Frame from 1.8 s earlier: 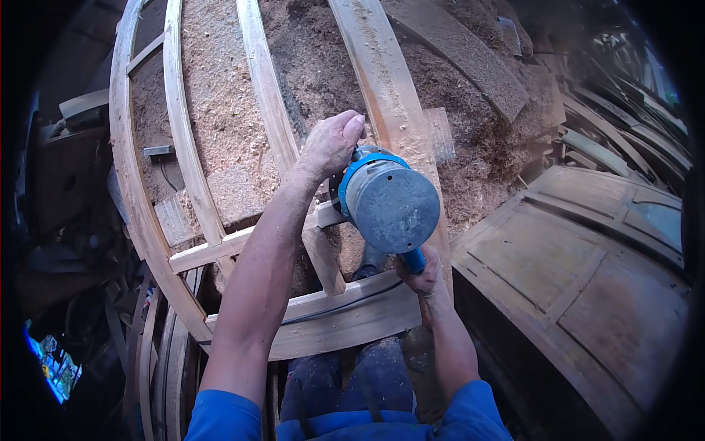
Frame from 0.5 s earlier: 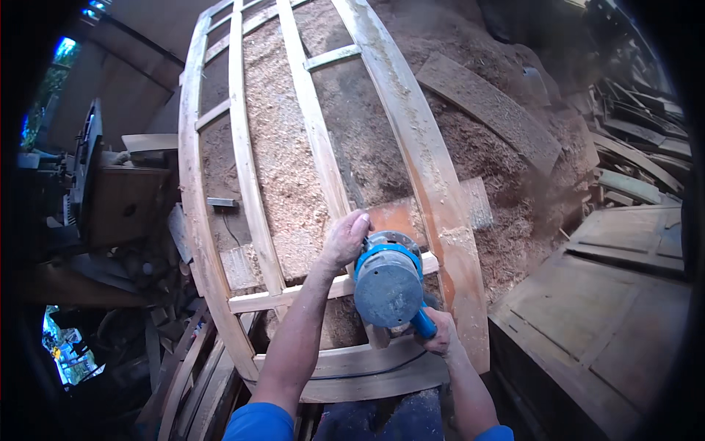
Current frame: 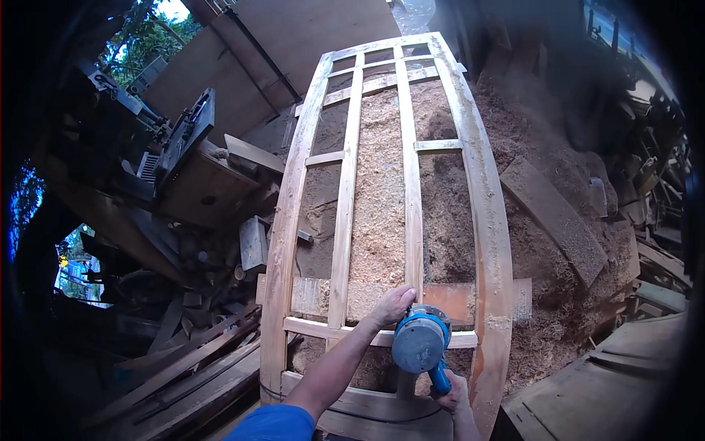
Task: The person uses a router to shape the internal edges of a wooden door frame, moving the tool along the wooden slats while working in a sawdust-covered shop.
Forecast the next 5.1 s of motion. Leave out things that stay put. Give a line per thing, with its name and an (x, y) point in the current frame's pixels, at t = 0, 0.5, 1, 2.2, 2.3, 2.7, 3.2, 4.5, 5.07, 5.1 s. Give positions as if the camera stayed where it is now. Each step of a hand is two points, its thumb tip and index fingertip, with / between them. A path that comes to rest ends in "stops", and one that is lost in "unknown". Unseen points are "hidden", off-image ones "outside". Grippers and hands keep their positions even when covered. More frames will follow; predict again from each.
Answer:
blue and grey electric router: (421, 340) (453, 339) (468, 336) (471, 329) (471, 331) (471, 335) (462, 337) (438, 343) (451, 338) (452, 337)
left hand: (412, 290)/(412, 300) (455, 287)/(451, 296) (476, 282)/(471, 292) (477, 278)/(474, 288) (478, 281)/(475, 290) (481, 284)/(476, 294) (469, 285)/(465, 295) (448, 285)/(444, 297) (459, 281)/(453, 291) (459, 280)/(454, 290)
right hand: (430, 391)/(436, 376) (451, 390)/(458, 381) (459, 389)/(467, 376) (463, 383)/(472, 371) (463, 386)/(471, 374) (460, 389)/(472, 375) (452, 390)/(462, 376) (437, 394)/(443, 380) (442, 387)/(450, 378) (442, 386)/(450, 377)

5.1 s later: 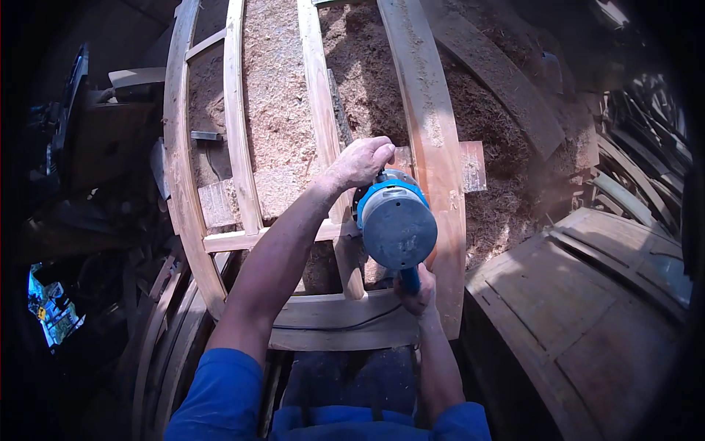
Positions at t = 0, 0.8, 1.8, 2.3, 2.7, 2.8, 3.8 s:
blue and grey electric router: (394, 219) (279, 224) (301, 229) (285, 230) (264, 232) (261, 232) (243, 240)
left hand: (392, 145)/(387, 159) (256, 155)/(265, 172) (282, 161)/(288, 178) (266, 167)/(272, 182) (246, 172)/(254, 185) (243, 173)/(251, 186) (221, 184)/(230, 196)
right hand: (395, 280)/(402, 268) (334, 284)/(325, 257) (349, 294)/(343, 262) (336, 293)/(331, 263) (318, 295)/(308, 265) (314, 297)/(305, 266) (296, 296)/(284, 268)

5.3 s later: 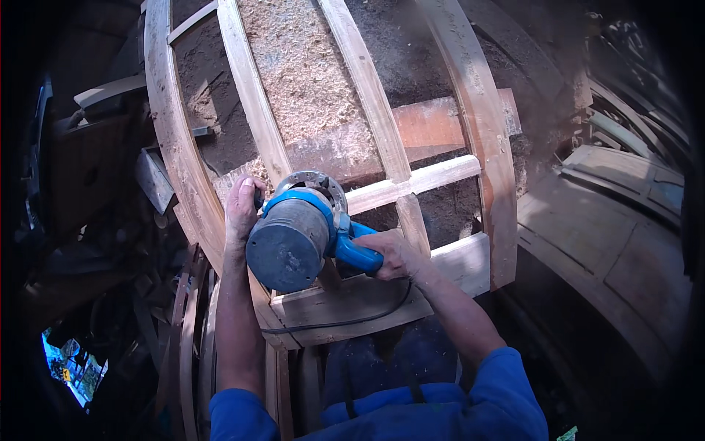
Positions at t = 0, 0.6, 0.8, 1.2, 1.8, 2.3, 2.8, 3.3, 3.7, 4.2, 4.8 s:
blue and grey electric router: (296, 233) (292, 230) (291, 232) (290, 234) (313, 218) (333, 217) (300, 227) (330, 212) (346, 197) (368, 188) (370, 190)
left hand: (247, 177)/(261, 189) (240, 184)/(254, 193) (238, 186)/(253, 195) (239, 186)/(252, 194) (267, 156)/(279, 169) (291, 150)/(302, 167) (253, 171)/(266, 183) (286, 156)/(295, 172) (312, 134)/(316, 153) (342, 119)/(344, 138) (344, 117)/(345, 139)
right hand: (370, 273)/(351, 248) (370, 267)/(348, 243) (374, 266)/(350, 241) (371, 268)/(347, 242) (384, 270)/(365, 240) (399, 270)/(383, 240) (378, 273)/(356, 244) (389, 270)/(370, 239) (393, 262)/(383, 228) (403, 257)/(400, 225) (406, 261)/(400, 223)

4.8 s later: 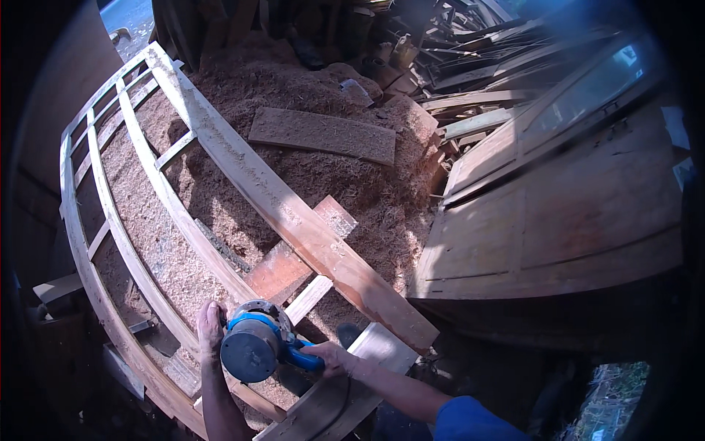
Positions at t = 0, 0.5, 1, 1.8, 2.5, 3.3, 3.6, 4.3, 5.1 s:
blue and grey electric router: (257, 342) (258, 342) (258, 344) (242, 369) (222, 389) (251, 364) (265, 350) (237, 317) (221, 294)
left hand: (211, 301)/(222, 314) (216, 301)/(226, 315) (212, 307)/(223, 318) (196, 332)/(207, 341) (177, 356)/(190, 363) (202, 327)/(214, 335) (213, 312)/(223, 319) (191, 279)/(203, 287) (178, 255)/(189, 265)
right hand: (320, 377)/(295, 354) (314, 377)/(300, 358) (319, 377)/(300, 359) (314, 391)/(287, 374) (294, 406)/(268, 393) (319, 388)/(293, 369) (321, 371)/(307, 357) (298, 346)/(283, 331) (270, 323)/(262, 308)

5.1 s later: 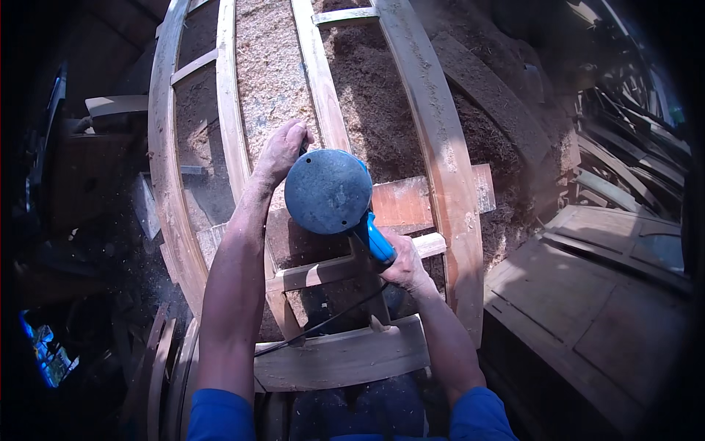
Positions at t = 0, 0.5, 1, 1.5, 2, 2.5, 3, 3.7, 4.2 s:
blue and grey electric router: (332, 195) (335, 211) (338, 225) (344, 243) (348, 257) (349, 268) (353, 277) (341, 240) (335, 195)
left hand: (302, 125)/(307, 142) (306, 139)/(310, 156) (309, 153)/(314, 170) (318, 169)/(321, 185) (321, 182)/(325, 198) (324, 195)/(327, 211) (329, 204)/(330, 217) (320, 163)/(323, 174) (269, 332)/(254, 315)
right hand: (369, 258)/(369, 236) (375, 272)/(373, 250) (376, 289)/(373, 266) (378, 304)/(376, 284) (378, 311)/(379, 295) (378, 323)/(379, 302) (379, 325)/(379, 305) (368, 300)/(371, 279) (364, 263)/(367, 240)

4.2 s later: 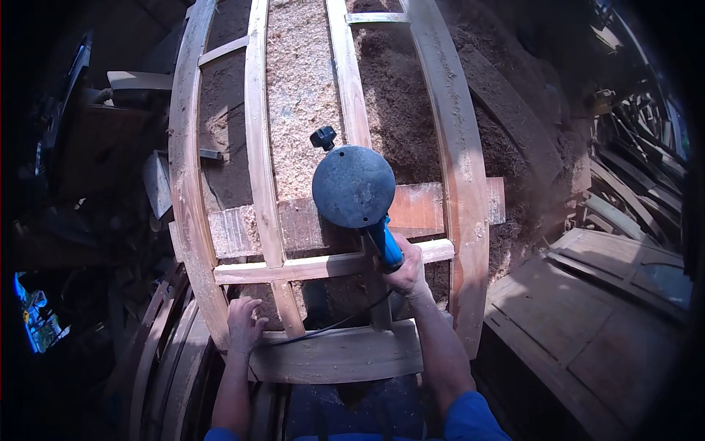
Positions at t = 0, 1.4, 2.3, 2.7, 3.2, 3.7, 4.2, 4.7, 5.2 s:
blue and grey electric router: (355, 191) (334, 79) (350, 111) (345, 109) (346, 107) (349, 117) (350, 110) (357, 109) (361, 120)
left hand: (271, 319)/(258, 301) (277, 244)/(252, 240) (286, 259)/(267, 251) (279, 267)/(267, 252) (291, 267)/(261, 243) (284, 265)/(263, 243) (287, 266)/(265, 247) stops
right hand: (376, 260)/(381, 238) (368, 149)/(370, 129) (371, 143)/(373, 120) (370, 146)/(371, 122) (372, 151)/(374, 127) (370, 158)/(373, 131) (374, 171)/(376, 153) (381, 184)/(381, 164) (385, 198)/(385, 175)

